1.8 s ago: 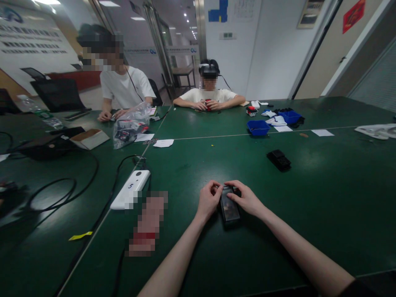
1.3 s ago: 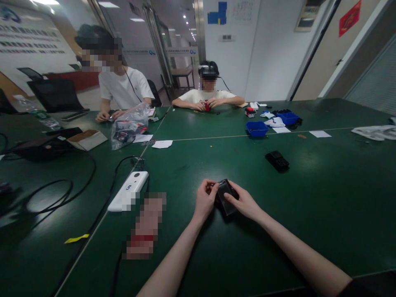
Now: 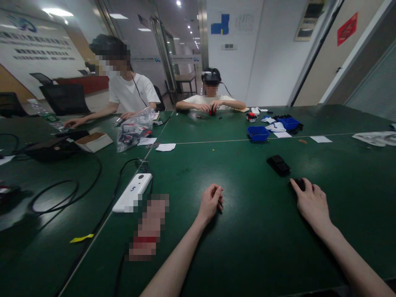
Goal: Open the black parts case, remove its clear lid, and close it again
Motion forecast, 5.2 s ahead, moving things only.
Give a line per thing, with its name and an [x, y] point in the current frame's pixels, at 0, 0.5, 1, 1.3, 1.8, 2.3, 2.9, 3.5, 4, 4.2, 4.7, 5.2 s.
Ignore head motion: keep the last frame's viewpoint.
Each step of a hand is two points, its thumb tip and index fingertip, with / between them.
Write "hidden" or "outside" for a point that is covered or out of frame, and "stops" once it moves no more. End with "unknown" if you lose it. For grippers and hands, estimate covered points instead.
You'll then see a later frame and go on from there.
black parts case: [278, 165] [275, 163] [262, 162] [229, 192] [225, 204] [228, 206] [228, 208] stops
clear plastic lid: hidden hidden hidden [279, 166] [279, 166] [279, 165] [240, 182] [238, 192] [242, 191] [234, 197] [230, 202] [230, 205]
left hand: [223, 188]/[223, 192] [223, 188]/[223, 193] [222, 188]/[223, 192] [218, 185]/[218, 181] [218, 185]/[219, 189] [220, 188]/[221, 192] stops
right hand: [298, 196]/[292, 180] [275, 167]/[282, 153] [260, 167]/[263, 153] [234, 187]/[229, 180] [232, 191]/[227, 194] [264, 172]/[271, 164] [240, 188]/[239, 185] [241, 190]/[233, 183] [242, 182]/[239, 176] [234, 189]/[236, 181] [229, 195]/[228, 184] [230, 195]/[225, 186]

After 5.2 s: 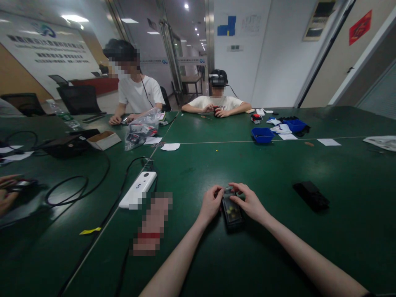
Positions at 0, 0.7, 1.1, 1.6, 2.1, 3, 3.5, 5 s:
black parts case: [311, 196] [311, 196] [311, 196] [311, 196] [311, 196] [311, 196] [311, 196] [233, 208]
black parts case: [232, 210] [231, 211] [232, 212] [232, 211] [231, 203] [277, 164] [280, 167] [280, 167]
right hand: [232, 196]/[227, 186] [233, 195]/[231, 189] [232, 197]/[229, 191] [232, 197]/[228, 191] [230, 203]/[229, 186] [276, 171]/[269, 160] [284, 178]/[290, 165] [238, 198]/[231, 194]

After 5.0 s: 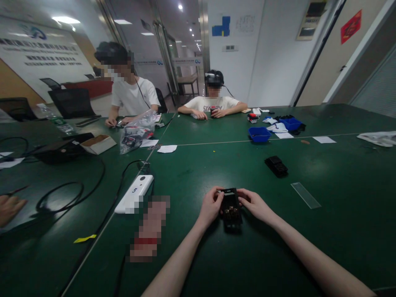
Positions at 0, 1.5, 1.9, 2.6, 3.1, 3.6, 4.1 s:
clear plastic lid: [306, 196] [252, 206] [235, 198] [231, 205] [231, 207] [232, 208] [229, 202]
right hand: [236, 199]/[229, 195] [246, 192]/[240, 189] [233, 191]/[232, 180] [229, 199]/[228, 188] [232, 199]/[228, 189] [231, 200]/[227, 189] [229, 199]/[227, 185]

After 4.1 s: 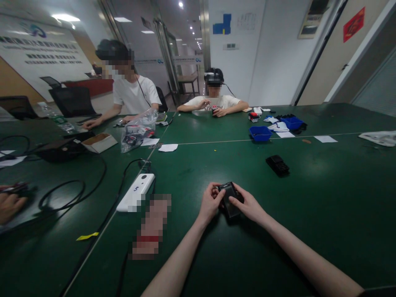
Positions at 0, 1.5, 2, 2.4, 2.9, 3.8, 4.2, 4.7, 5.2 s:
black parts case: [230, 201] [307, 193] stops
black parts case: [278, 165] [277, 164] [275, 161] [238, 183] [228, 205] [230, 205] stops
clear plastic lid: hidden hidden hidden [278, 168] [278, 168] [241, 184] [240, 191] [240, 195] [232, 200]
right hand: [230, 198]/[228, 184] [279, 170]/[284, 158] [272, 167]/[277, 154] [243, 184]/[239, 177] [238, 194]/[233, 190] [241, 190]/[239, 186] [241, 191]/[236, 186] [237, 185]/[236, 177] [230, 194]/[232, 184]

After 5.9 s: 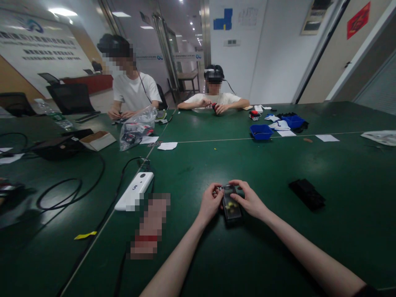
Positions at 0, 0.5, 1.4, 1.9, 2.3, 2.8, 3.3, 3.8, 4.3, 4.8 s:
black parts case: [307, 194] [307, 194] [307, 194] [307, 194] [307, 194] [307, 190] [306, 187] [234, 197] [230, 209] [229, 208]
black parts case: [231, 205] [232, 206] [240, 186] [274, 164] [275, 164] [279, 166] stops
clear plastic lid: [231, 203] [232, 204] [240, 185] hidden hidden hidden hidden hidden hidden hidden
right hand: [232, 195]/[229, 185] [231, 197]/[227, 186] [240, 187]/[239, 170] [276, 169]/[270, 161] [276, 170]/[271, 163] [288, 180]/[291, 169] [294, 183]/[300, 172] [239, 186]/[232, 182] [235, 197]/[230, 193] [283, 187]/[283, 182]

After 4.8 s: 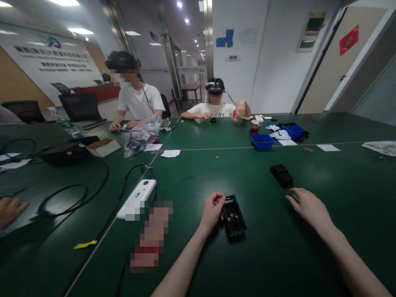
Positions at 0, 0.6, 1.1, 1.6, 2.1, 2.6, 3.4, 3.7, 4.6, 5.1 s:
black parts case: [234, 218] [235, 217] [235, 217] [234, 218] [235, 217] [233, 217] [233, 212] [234, 212] [306, 200] [305, 201]
clear plastic lid: [295, 196] [274, 198] [238, 204] [235, 207] [234, 211] [233, 215] [233, 211] [234, 210] hidden hidden
right hand: [287, 197]/[287, 191] [274, 200]/[267, 193] [236, 199]/[235, 185] [233, 204]/[234, 189] [235, 208]/[231, 192] [234, 209]/[231, 196] [232, 210]/[232, 191] [233, 209]/[232, 191] [304, 210]/[292, 189] [306, 213]/[294, 191]

